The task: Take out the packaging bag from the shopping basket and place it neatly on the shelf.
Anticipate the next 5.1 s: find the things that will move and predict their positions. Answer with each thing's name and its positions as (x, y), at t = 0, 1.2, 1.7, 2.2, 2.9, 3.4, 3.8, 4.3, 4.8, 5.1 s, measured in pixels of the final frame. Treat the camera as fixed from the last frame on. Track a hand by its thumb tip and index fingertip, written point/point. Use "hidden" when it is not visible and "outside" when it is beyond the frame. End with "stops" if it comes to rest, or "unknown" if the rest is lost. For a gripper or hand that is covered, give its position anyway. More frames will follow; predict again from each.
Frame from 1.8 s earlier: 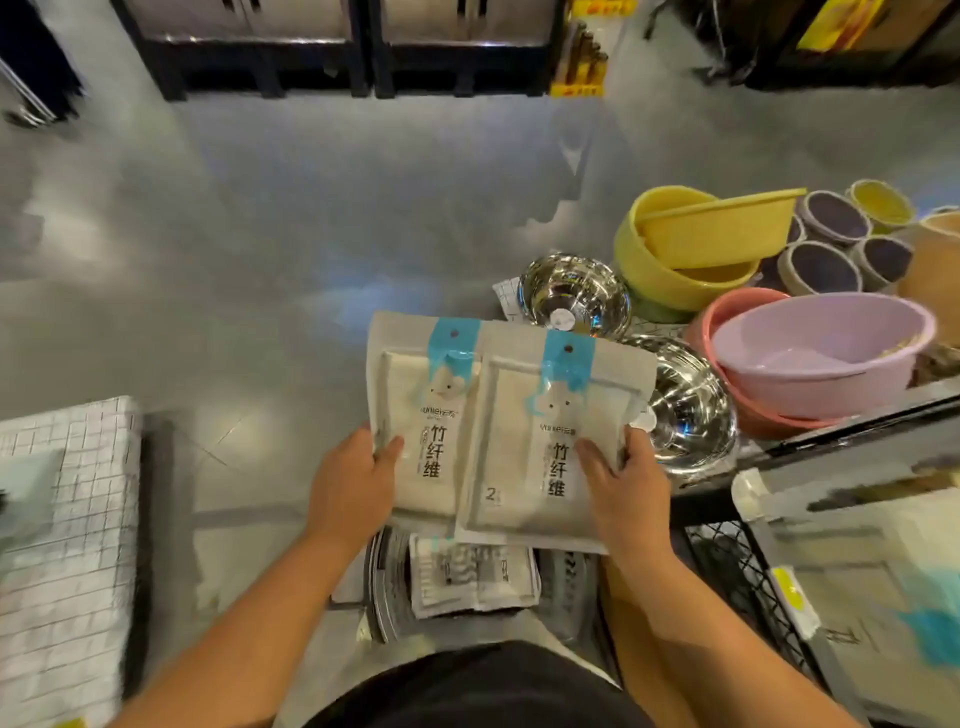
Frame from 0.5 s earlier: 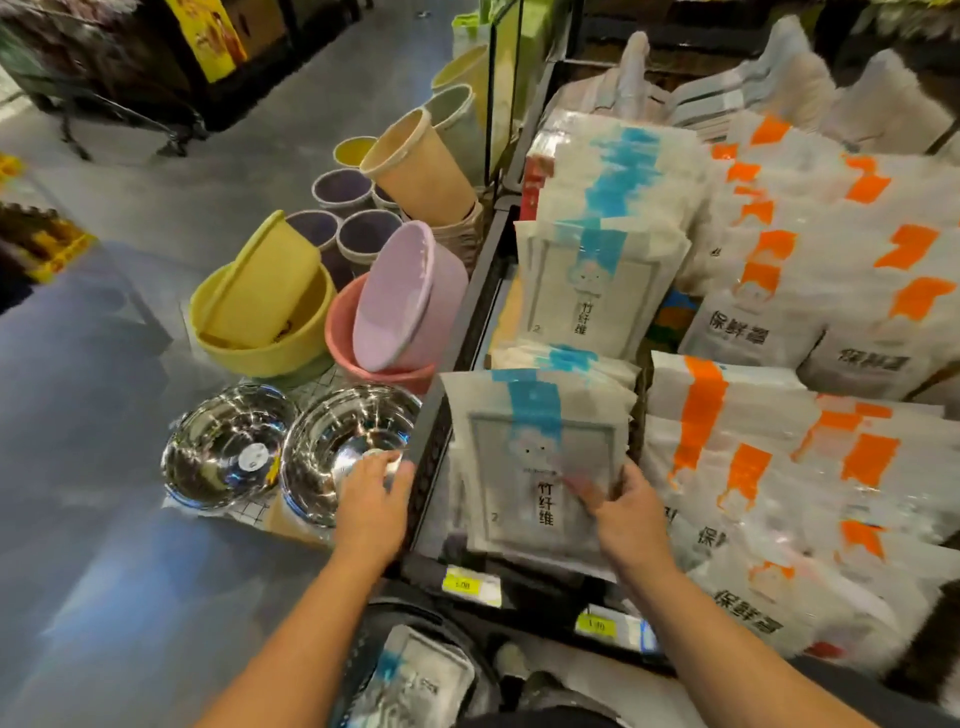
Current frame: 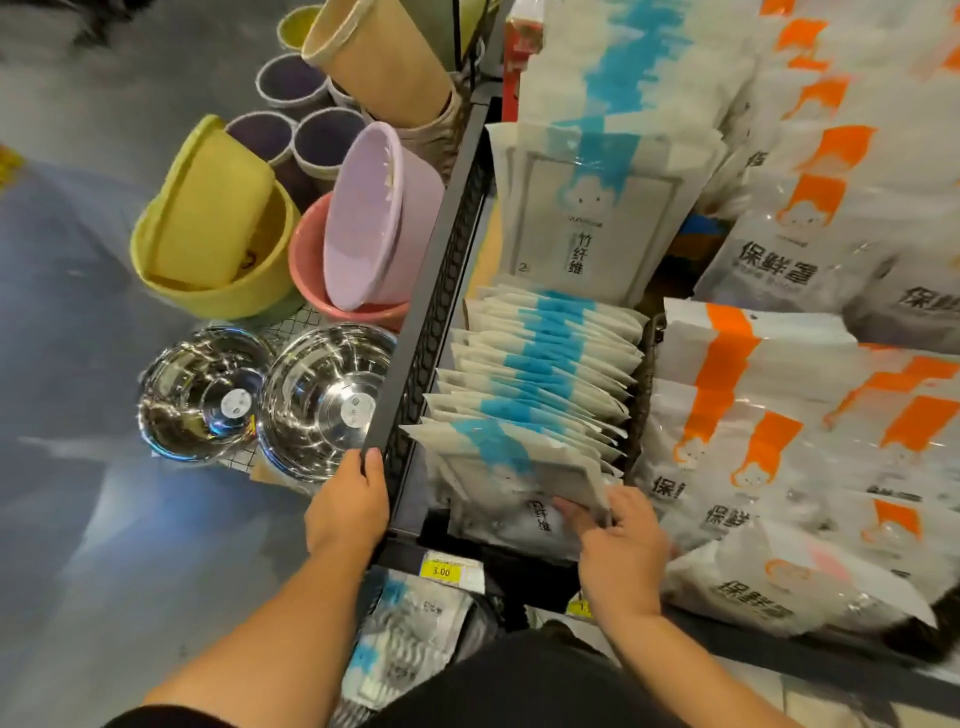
white and blue cloth packet: (447, 465) (499, 475) hidden hidden hidden hidden hidden hidden hidden hidden
white and blue cloth packet: (525, 492) (506, 501) (501, 490) (494, 510) (453, 580) stops
white and blue cloth packet: (382, 672) (382, 672) (382, 672) (382, 672) (382, 672) (382, 672) (382, 672) (388, 679) (376, 694) outside
white and blue cloth packet: (420, 615) (420, 615) (420, 615) (420, 615) (420, 615) (420, 615) (420, 615) (425, 598) (415, 599) (381, 654)
left hand: (369, 451)/(363, 474) (366, 451)/(363, 472) (366, 453)/(361, 479) (357, 491)/(334, 475) outside outside (393, 690)/(364, 689) (404, 683)/(368, 698) (372, 718)/(371, 718) outside
right hand: (556, 501)/(568, 497) (460, 503)/(464, 521) (455, 484)/(457, 488) (434, 518)/(439, 526) (289, 682)/(271, 626) (394, 642)/(377, 611) (428, 619)/(411, 594) (439, 616)/(429, 560) (417, 592)/(425, 580) (390, 627)/(385, 625)

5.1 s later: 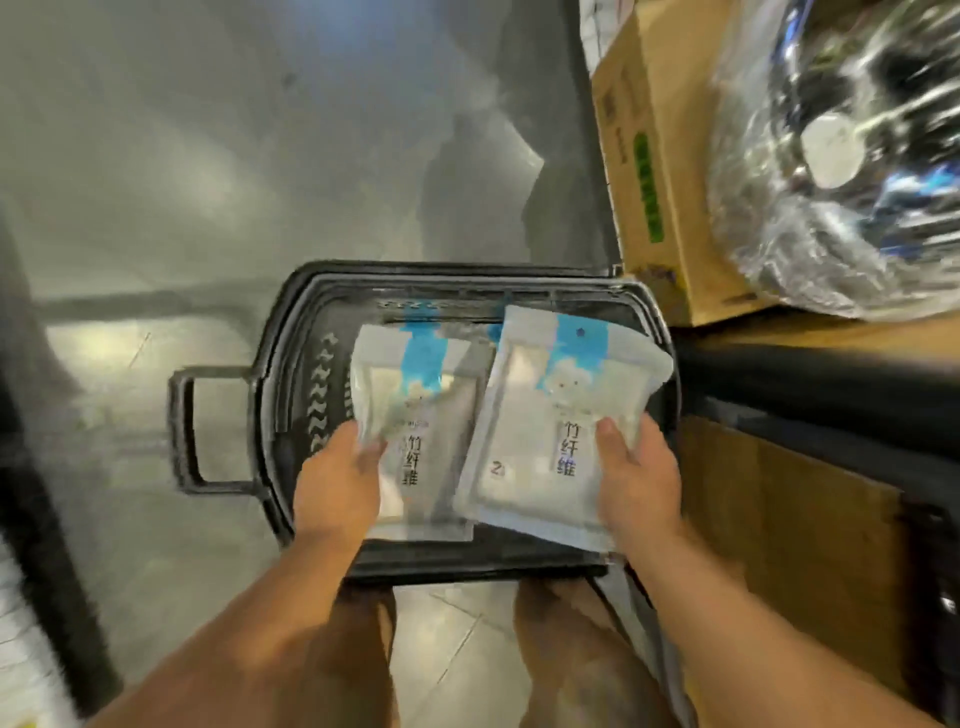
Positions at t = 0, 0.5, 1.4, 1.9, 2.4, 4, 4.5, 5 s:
white and blue cloth packet: (415, 432) hidden hidden outside outside hidden hidden hidden
white and blue cloth packet: (561, 428) hidden hidden hidden outside outside hidden outside

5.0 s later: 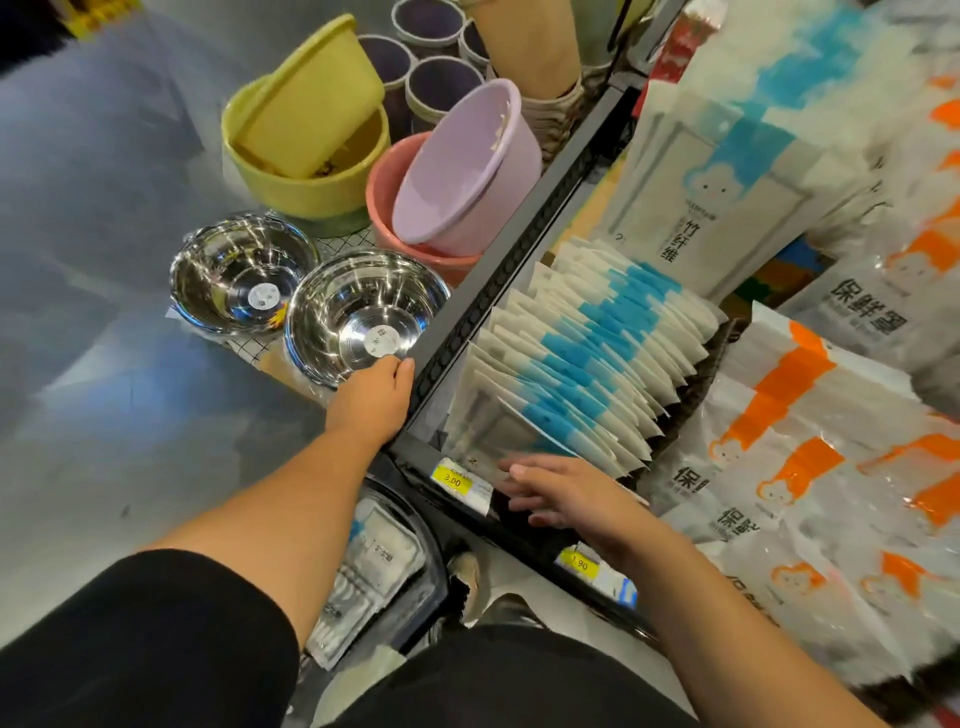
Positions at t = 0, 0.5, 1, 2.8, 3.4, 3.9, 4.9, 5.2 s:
white and blue cloth packet: (339, 608) (339, 608) (339, 608) (315, 603) (268, 635) outside (352, 411) (464, 390)
white and blue cloth packet: (382, 546) (382, 546) (382, 546) (382, 544) (329, 573) (108, 634) (538, 461) (577, 433)
left hand: (404, 358)/(395, 383) (324, 488)/(287, 442) outside (312, 622)/(301, 630) (251, 653)/(253, 653) outside (363, 428)/(356, 397) (474, 359)/(494, 365)
right hand: (512, 472)/(496, 466) (454, 472)/(443, 469) (263, 562)/(263, 497) (383, 549)/(386, 523) (328, 583)/(337, 554) (118, 655)/(168, 574) (568, 530)/(613, 475) (588, 471)/(609, 442)

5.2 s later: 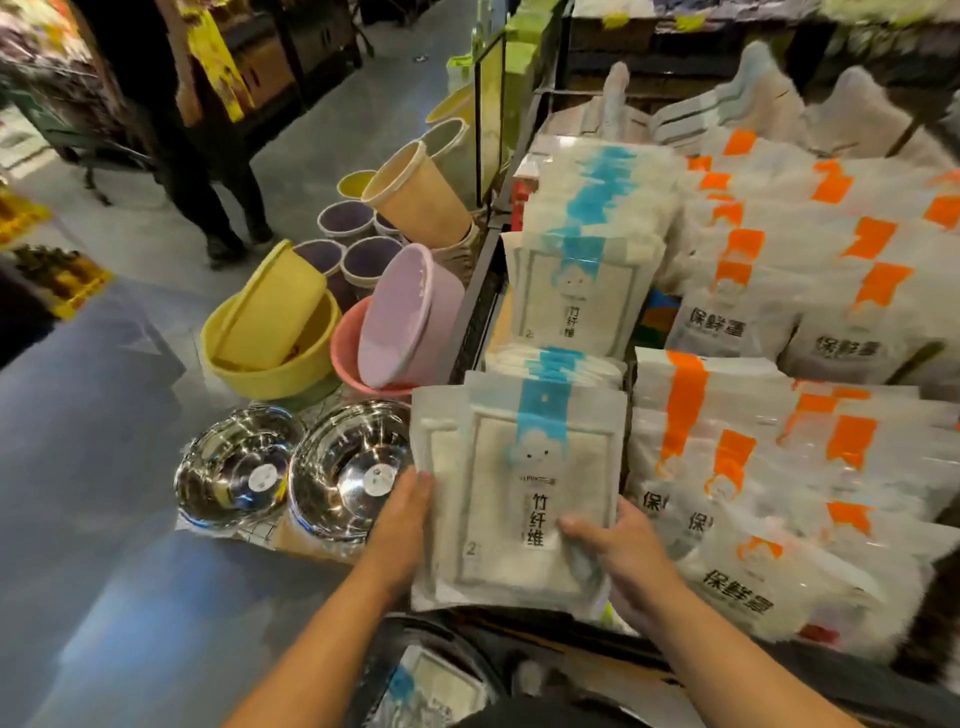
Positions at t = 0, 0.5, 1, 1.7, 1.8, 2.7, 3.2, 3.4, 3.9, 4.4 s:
white and blue cloth packet: (438, 492) (453, 485) (442, 510) (450, 515) (455, 519) hidden hidden hidden hidden hidden
white and blue cloth packet: (537, 495) (528, 510) (519, 535) (524, 534) (531, 536) (535, 512) (523, 528) (531, 517) (547, 528) (502, 523)
left hand: (433, 466)/(453, 465) (409, 483)/(396, 480) (404, 481)/(397, 480) (403, 481)/(399, 486) (403, 480)/(399, 485) (404, 481)/(397, 470) (404, 481)/(400, 476) (403, 480)/(400, 476) (403, 481)/(399, 477) (403, 497)/(388, 497)
right hand: (546, 521)/(565, 494) (563, 555)/(555, 526) (558, 557)/(568, 547) (567, 550)/(569, 546) (569, 549)/(575, 545) (471, 513)/(486, 531) (462, 541)/(465, 555) (473, 503)/(455, 560) (486, 539)/(496, 559) (475, 550)/(483, 538)

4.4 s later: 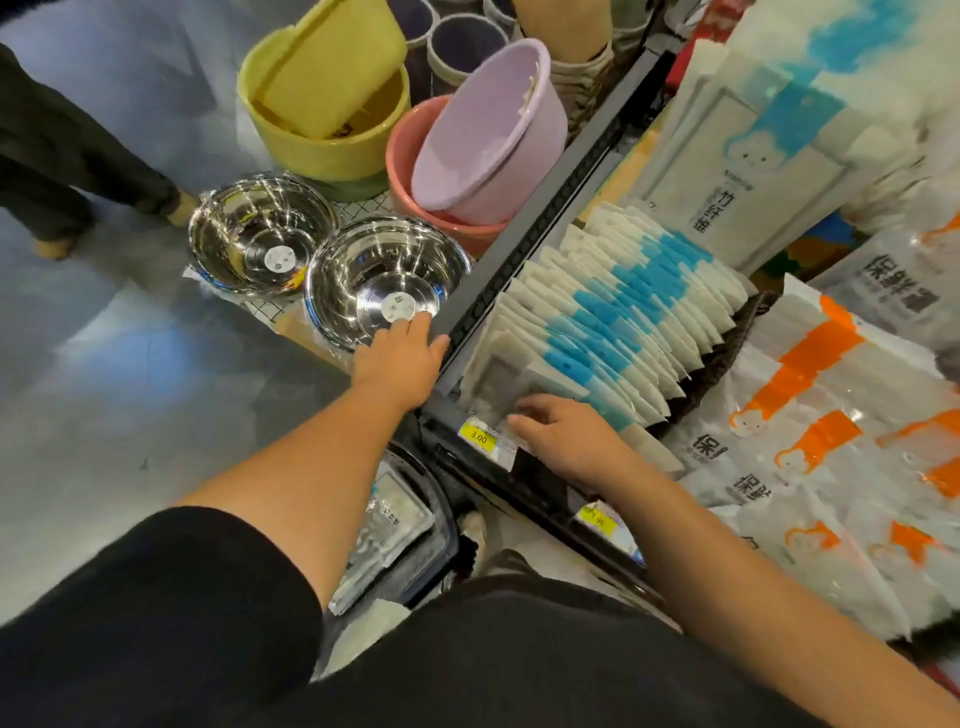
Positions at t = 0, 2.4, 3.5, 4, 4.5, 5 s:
white and blue cloth packet: (555, 405) hidden (593, 423) (593, 423) hidden hidden
white and blue cloth packet: (353, 567) (330, 559) (140, 609) (88, 501) (506, 335) (526, 324)
white and blue cloth packet: (391, 510) (392, 499) (260, 535) (300, 500) (639, 426) (622, 379)
left hand: (442, 334)/(423, 328) (327, 572)/(318, 580) (107, 640)/(121, 647) (12, 549)/(36, 546) (501, 370)/(504, 374) (444, 312)/(424, 305)
right hand: (509, 418)/(514, 409) (401, 507)/(406, 487) (287, 505)/(295, 505) (351, 500)/(366, 507) (674, 467)/(682, 461) (636, 416)/(657, 418)

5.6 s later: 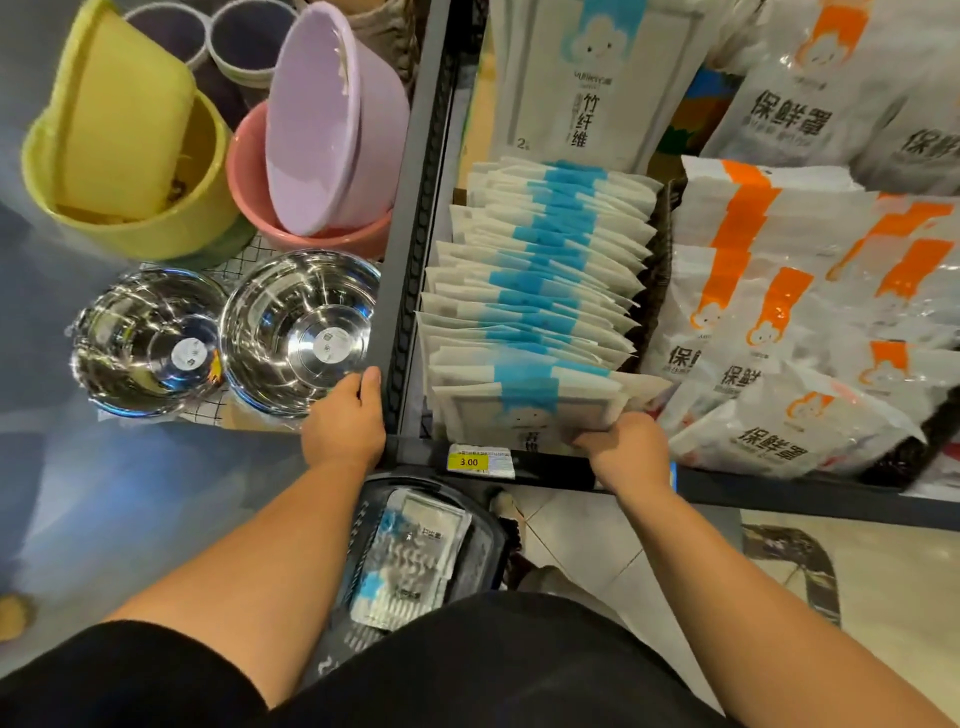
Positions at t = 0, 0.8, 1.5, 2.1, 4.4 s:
left hand: (366, 367)/(365, 403) (365, 368)/(369, 406) (365, 369)/(367, 402) (368, 460)/(315, 436) (402, 618)/(394, 629)
right hand: (576, 433)/(589, 429) (478, 413)/(483, 406) (477, 438)/(480, 431) (420, 470)/(420, 433) (438, 527)/(434, 498)

